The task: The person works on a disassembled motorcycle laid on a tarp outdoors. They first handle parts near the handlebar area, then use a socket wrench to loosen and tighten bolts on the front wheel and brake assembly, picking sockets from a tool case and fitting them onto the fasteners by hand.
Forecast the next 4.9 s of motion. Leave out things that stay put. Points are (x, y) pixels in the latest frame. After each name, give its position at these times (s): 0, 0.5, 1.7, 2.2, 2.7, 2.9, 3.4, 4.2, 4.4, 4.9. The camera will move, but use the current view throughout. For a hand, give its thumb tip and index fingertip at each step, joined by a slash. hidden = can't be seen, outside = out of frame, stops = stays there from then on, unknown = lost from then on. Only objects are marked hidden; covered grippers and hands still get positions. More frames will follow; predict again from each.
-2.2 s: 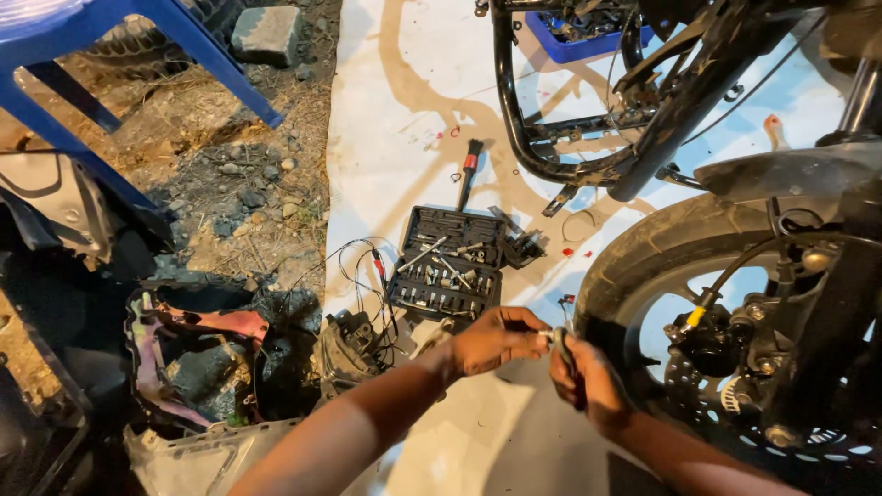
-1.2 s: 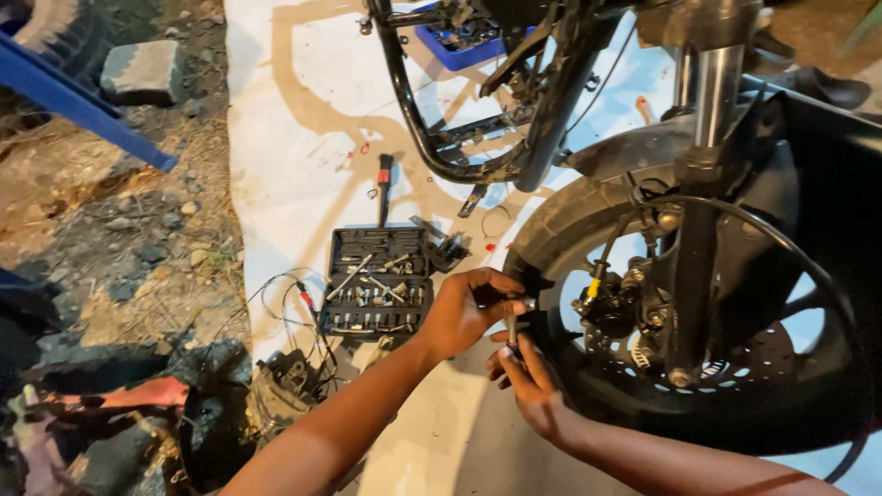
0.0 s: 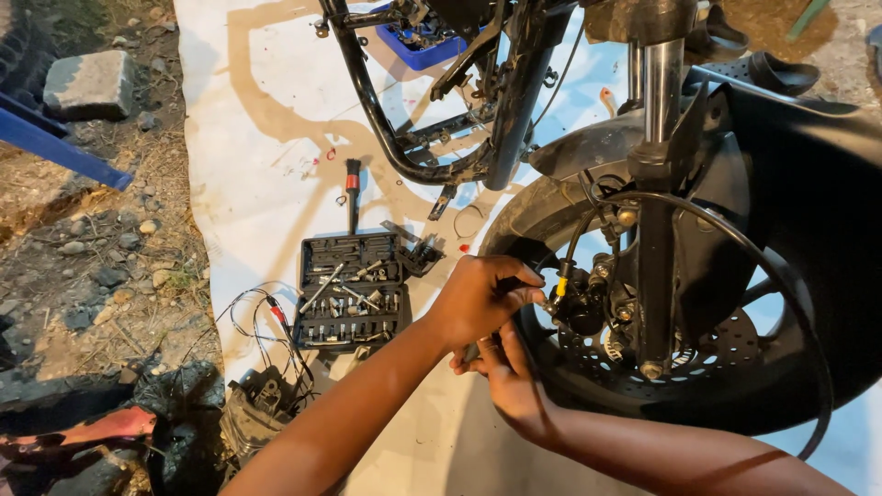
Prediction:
ratchet wrench: (496, 331) (499, 324) (493, 337) (453, 353) (426, 327) (433, 324) (438, 316) (444, 295) stops
short silver socket: (544, 303) (546, 304) (534, 300) (433, 338) (403, 322) (408, 318) (416, 309) (375, 263) (379, 252) (393, 247)
left hand: (536, 298)/(538, 283) (533, 306)/(536, 290) (534, 280)/(526, 273) (437, 332)/(444, 322) (399, 316)/(408, 321) (403, 318)/(417, 313) (413, 312)/(420, 311) (371, 262)/(379, 264) (369, 248)/(376, 255) (381, 243)/(385, 246)
right hand: (479, 330)/(469, 313) (485, 328)/(484, 300) (490, 336)/(472, 332) (461, 366)/(453, 365) (416, 313)/(433, 334) (425, 308)/(449, 330) (433, 297)/(453, 322) (440, 275)/(450, 306) stops

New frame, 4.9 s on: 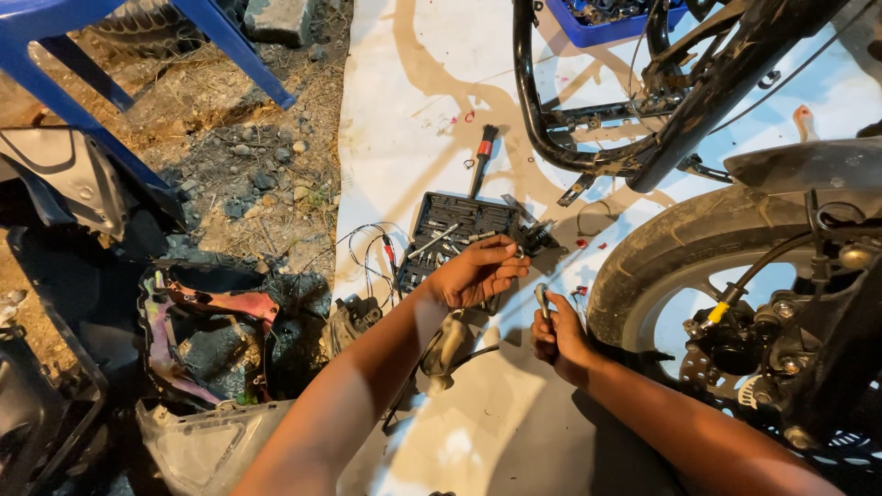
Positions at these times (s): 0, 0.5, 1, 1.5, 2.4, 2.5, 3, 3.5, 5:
ratchet wrench: (547, 313) (545, 307) (524, 273) (525, 263) (519, 283) (520, 285) (518, 286) (519, 283) (532, 281)
long steel extension bar: (434, 240) (434, 240) (434, 240) (434, 240) (440, 223) (438, 219) (463, 218) (456, 224) (450, 215)
left hand: (511, 245)/(513, 248) (446, 252)/(442, 250) (455, 277)/(444, 272) (466, 277)/(453, 265) (432, 243)/(430, 246) (431, 239)/(428, 241) (441, 227)/(442, 221) (438, 234)/(436, 214) (461, 270)/(462, 256)
right hand: (550, 293)/(549, 327) (548, 288)/(551, 324) (519, 280)/(522, 281) (516, 275)/(524, 270) (507, 288)/(517, 287) (508, 288)/(518, 286) (504, 288)/(514, 282) (506, 288)/(513, 289) (522, 286)/(525, 287)

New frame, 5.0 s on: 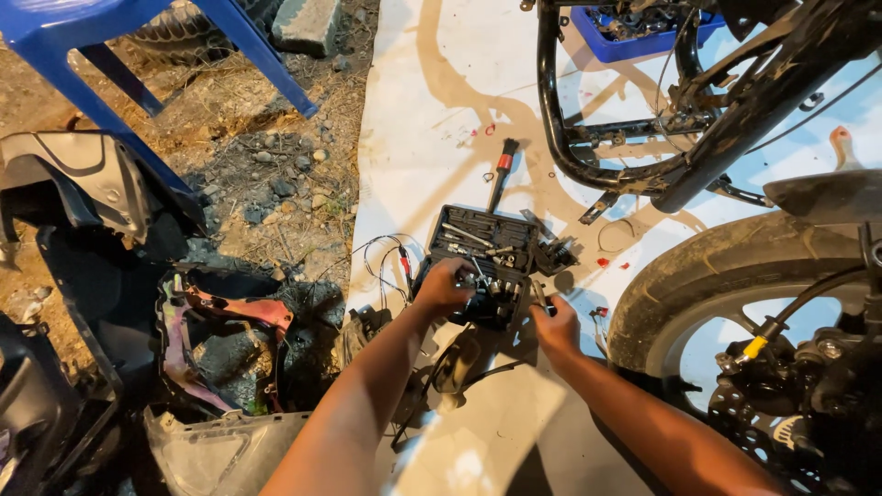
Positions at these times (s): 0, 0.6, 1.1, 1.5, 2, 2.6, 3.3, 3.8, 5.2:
ratchet wrench: (543, 300) (541, 301) (540, 303) (540, 301) (524, 293) (527, 292) (596, 278) (648, 289) (648, 292)
short silver socket: hidden hidden hidden hidden hidden hidden (567, 264) (584, 277) (576, 277)
left hand: (472, 289)/(473, 275) (448, 286)/(449, 272) (456, 288)/(460, 269) (465, 294)/(465, 277) (475, 292)/(475, 280) (477, 295)/(476, 281) (567, 276)/(564, 255) (590, 291)/(587, 266) (580, 289)/(570, 267)
right hand: (532, 305)/(536, 307) (531, 308)/(535, 309) (530, 309)/(534, 311) (530, 305)/(534, 308) (512, 301)/(516, 300) (515, 305)/(516, 303) (585, 271)/(571, 270) (602, 285)/(602, 263) (604, 285)/(597, 271)

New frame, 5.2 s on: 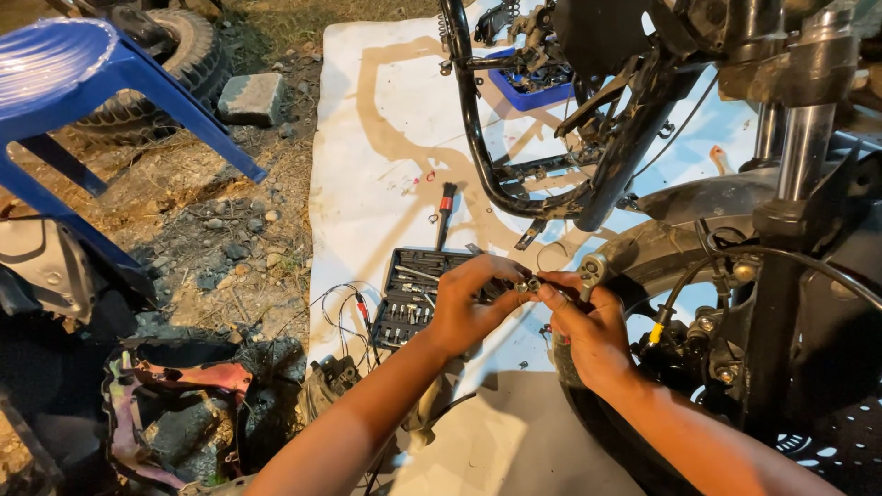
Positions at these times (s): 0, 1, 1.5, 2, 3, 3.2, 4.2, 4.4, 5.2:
ratchet wrench: (584, 293) (580, 296) (576, 297) (588, 287) (617, 285) stops
short silver socket: (533, 285) (532, 287) (529, 288) (544, 273) (583, 273) (583, 277) (581, 278) (581, 281) (576, 284)
short silver socket: (521, 287) (519, 287) (517, 289) (510, 268) (536, 283) (530, 280) (536, 280) stops
left hand: (527, 296)/(515, 279) (525, 298)/(512, 280) (527, 301)/(512, 282) (503, 279)/(506, 257) (531, 303)/(533, 276) (528, 302)/(524, 275) (533, 299)/(538, 270) (529, 294)/(519, 269) (532, 297)/(536, 270)
right hand: (547, 293)/(542, 282) (548, 295)/(544, 281) (543, 295)/(538, 282) (562, 281)/(560, 277) (605, 282)/(586, 263) (603, 286)/(579, 270) (604, 285)/(574, 271) (605, 290)/(583, 272) (600, 291)/(582, 277)

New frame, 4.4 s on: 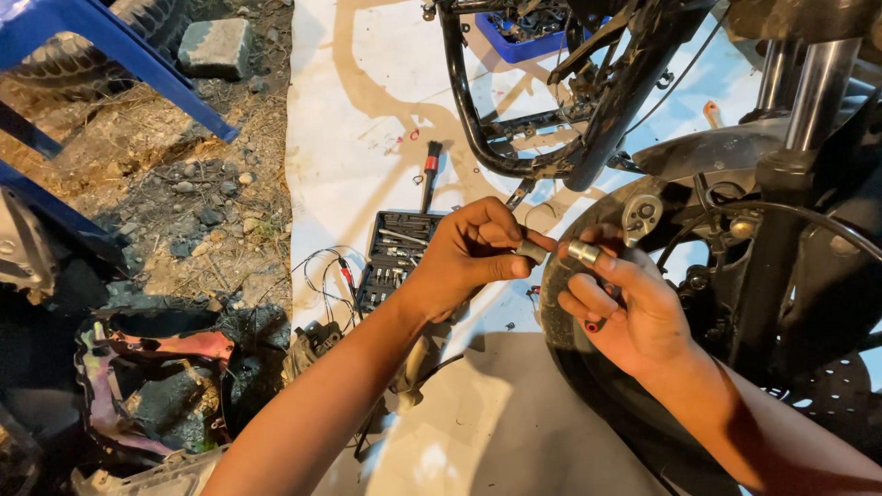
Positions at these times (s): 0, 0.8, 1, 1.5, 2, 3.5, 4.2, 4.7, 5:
ratchet wrench: (622, 259) (623, 263) (623, 264) (629, 267) (629, 264) (502, 318) (523, 332) (553, 326) (557, 330)
short silver socket: (532, 251) (538, 252) (539, 253) (539, 249) (539, 248) hidden (470, 292) (521, 297) (527, 303)
left hand: (526, 270)/(516, 241) (530, 271)/(535, 243) (532, 271)/(538, 245) (525, 258)/(543, 233) (527, 263)/(543, 235) (420, 262)/(421, 263) (466, 295)/(468, 286) (509, 299)/(517, 292) (517, 308)/(524, 296)
right hand: (609, 263)/(586, 242) (604, 264)/(585, 248) (602, 265)/(583, 250) (591, 277)/(581, 252) (591, 275)/(582, 248) (481, 310)/(484, 321) (523, 310)/(515, 347) (559, 301)/(553, 337) (566, 302)/(544, 330)

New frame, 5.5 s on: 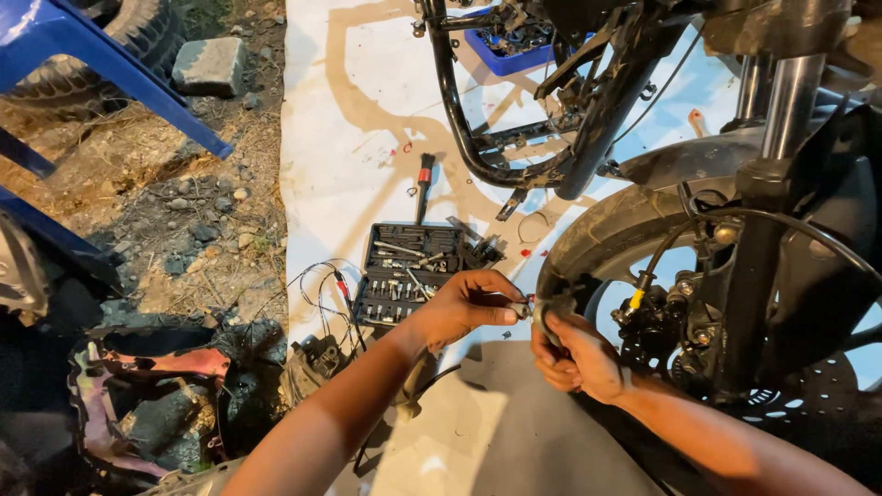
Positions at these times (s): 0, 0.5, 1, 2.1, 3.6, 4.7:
ratchet wrench: (549, 332) (562, 335) (577, 342) (545, 357) (565, 341) (570, 344)
short silver socket: (521, 310) (537, 318) (554, 321) (572, 319) (606, 325) (616, 326)
left hand: (511, 318)/(516, 301) (532, 328)/(526, 316) (546, 333)/(544, 320) (565, 329)/(572, 309) (594, 318)/(606, 305) (593, 323)/(609, 319)
right hand: (551, 314)/(553, 358) (574, 312)/(574, 356) (588, 311)/(595, 362) (546, 346)/(534, 348) (550, 401)/(538, 392) (542, 356)/(534, 368)

